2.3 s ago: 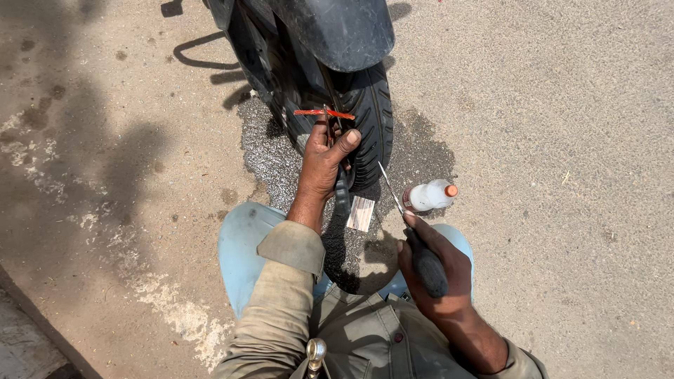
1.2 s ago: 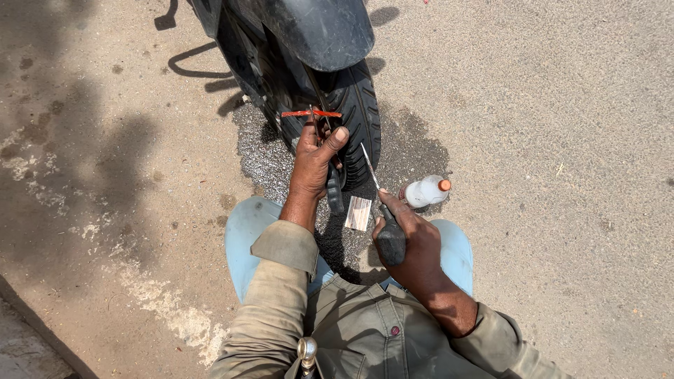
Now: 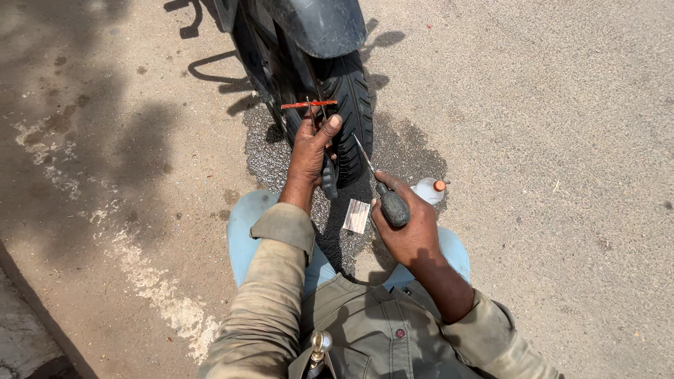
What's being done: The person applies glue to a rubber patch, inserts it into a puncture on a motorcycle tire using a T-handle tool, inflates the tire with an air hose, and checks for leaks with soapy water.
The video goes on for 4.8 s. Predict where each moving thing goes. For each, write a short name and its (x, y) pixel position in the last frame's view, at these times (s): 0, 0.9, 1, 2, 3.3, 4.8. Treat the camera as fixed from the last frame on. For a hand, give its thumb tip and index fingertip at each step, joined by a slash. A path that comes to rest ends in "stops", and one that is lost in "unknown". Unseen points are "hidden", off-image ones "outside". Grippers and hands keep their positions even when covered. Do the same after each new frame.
black T-handle reamer tool: (390, 200) (366, 170) (367, 166) (368, 161) (365, 167) (362, 248)
black-handled plug insertion needle: (327, 172) (331, 167) (333, 172) (331, 175) (317, 174) (331, 194)
red rubber plug strip: (309, 104) (309, 101) (311, 103) (312, 103) (303, 103) (320, 121)
left hand: (338, 119)/(327, 108) (341, 117)/(336, 104) (342, 114)/(333, 100) (341, 114)/(334, 111) (338, 121)/(329, 116) (345, 139)/(321, 110)
right hand: (372, 203)/(377, 175) (358, 184)/(364, 147) (359, 180)/(362, 144) (358, 173)/(386, 136) (376, 171)/(398, 133) (370, 248)/(367, 233)

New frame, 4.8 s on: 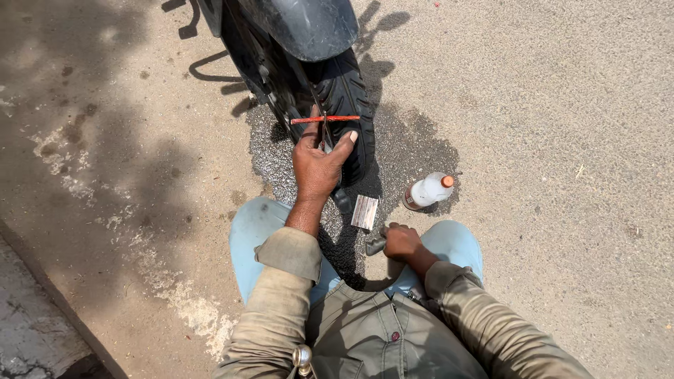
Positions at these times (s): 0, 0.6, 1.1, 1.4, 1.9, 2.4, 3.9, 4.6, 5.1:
black-handled plug insertion needle: (339, 194) (347, 215) (387, 213) (404, 209) (404, 209) (402, 206) (383, 190) (332, 217) (326, 221)
red rubber plug strip: (324, 119) (316, 139) (346, 152) (357, 147) (350, 152) (349, 152) (331, 144) (327, 160) (323, 170)
left hand: (350, 136)/(325, 108) (340, 153)/(322, 140) (343, 186)/(336, 172) (322, 172)/(327, 171) (321, 174)/(323, 173) (324, 173)/(325, 176) (289, 85)/(319, 86) (291, 112)/(325, 112) (287, 123)/(323, 129)
right hand: (384, 244)/(380, 230) (336, 231)/(341, 189) (371, 219)/(376, 190) (381, 208)/(388, 184) (379, 209)/(386, 185) (376, 205)/(384, 184) (350, 184)/(356, 172) (329, 212)/(332, 178) (328, 219)/(326, 181)

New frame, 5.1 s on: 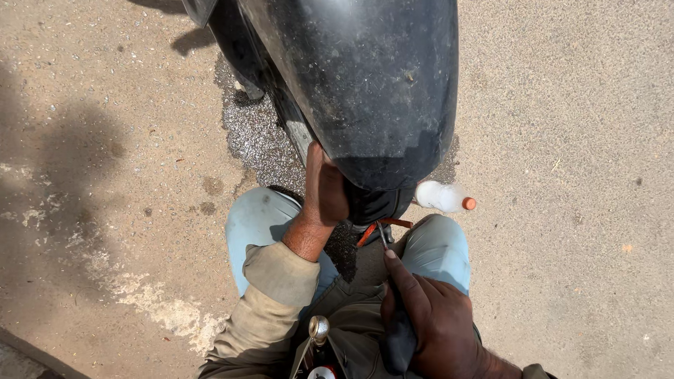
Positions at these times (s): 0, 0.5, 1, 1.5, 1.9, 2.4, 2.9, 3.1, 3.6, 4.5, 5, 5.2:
black-handled plug insertion needle: (396, 311) (400, 310) (399, 314) (403, 316) (407, 318) (405, 320) (412, 316) (411, 313) (408, 315) (403, 285) (394, 273) (418, 266)
red rubber plug strip: (380, 223) (383, 219) (379, 224) (379, 227) (381, 229) (378, 232) (382, 232) (382, 233) (380, 236) (380, 225) (382, 234) (392, 233)
left hand: (342, 161)/(373, 147) (346, 151)/(370, 124) (349, 161)/(363, 132) (350, 160)/(366, 132) (352, 162)/(372, 132) (345, 163)/(367, 133) (348, 160)/(370, 131) (344, 161)/(365, 127) (342, 160)/(365, 129) (338, 133)/(356, 129) (317, 143)/(353, 103) (329, 113)/(354, 93)
right hand: (389, 294)/(392, 251) (391, 289)/(393, 245) (387, 290)/(389, 250) (389, 291)/(389, 252) (389, 294)/(392, 256) (386, 295)/(389, 257) (389, 293)/(395, 257) (387, 292)/(395, 257) (387, 295)/(378, 284) (380, 265)/(372, 257) (375, 265)/(367, 256) (386, 253)/(380, 240)

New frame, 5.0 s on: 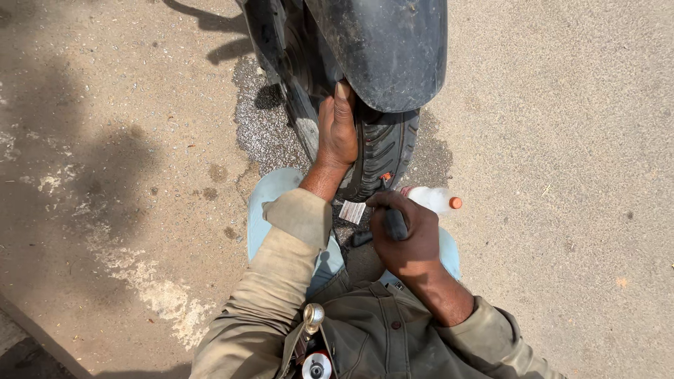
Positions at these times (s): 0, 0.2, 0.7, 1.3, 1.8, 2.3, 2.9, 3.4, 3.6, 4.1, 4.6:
black-handled plug insertion needle: (394, 218) (416, 209) (410, 193) (403, 168) (397, 178) (393, 184) (392, 188) (391, 185) (384, 200) (520, 293) (370, 236)
red rubber plug strip: (386, 177) (395, 176) (390, 154) stops
motorcycle wheel with black tire: (363, 137) (363, 137) (363, 137) (363, 137) (363, 137) (363, 137) (363, 137) (363, 137) (363, 137) (383, 120) (318, 148)
left hand: (339, 90)/(368, 75) (349, 74)/(369, 73) (351, 27)/(361, 61) (353, 20)/(360, 59) (342, 27)/(359, 16) (349, 50)/(355, 11) (349, 43)/(376, 49) (334, 25)/(362, 53) (325, 24)/(336, 15) (331, 42)/(318, 4) (157, 76)/(172, 46)
right hand: (377, 212)/(371, 204) (388, 200)/(383, 188) (431, 221)/(399, 192) (374, 178)/(393, 180) (396, 179)/(404, 172) (395, 194)/(402, 182) (393, 190)/(401, 176) (392, 190)/(399, 176) (375, 214)/(390, 173) (494, 289)/(494, 281) (365, 245)/(362, 230)

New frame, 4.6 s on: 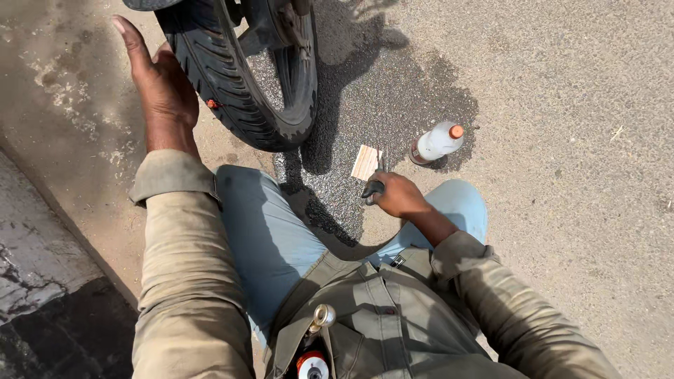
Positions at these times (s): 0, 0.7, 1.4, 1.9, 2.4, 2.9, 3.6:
motorcycle wheel with black tire: (244, 68) (210, 56) (242, 31) (236, 35) (250, 43) (250, 20) (244, 41)
left hand: (115, 30)/(152, 21) (214, 110)/(173, 94) (239, 112)/(195, 89) (236, 104)/(196, 85) (242, 123)/(180, 125) (238, 118)/(219, 131) (189, 68)/(149, 85)
right hand: (376, 198)/(373, 183) (383, 200)/(383, 197) (375, 78)/(382, 66) (326, 12)/(327, 26) (336, 0)/(329, 37) outside outside

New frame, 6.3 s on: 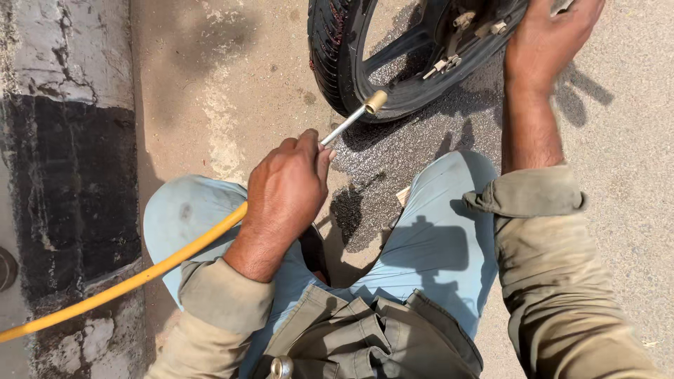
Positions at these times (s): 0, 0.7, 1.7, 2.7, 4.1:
yellow air hose with metal chuck: (195, 247) (258, 166) outside (272, 0) outside
left hand: (328, 152)/(312, 139) (387, 120)/(370, 85) (446, 3)/(434, 10) outside/(457, 10) outside/(444, 25)

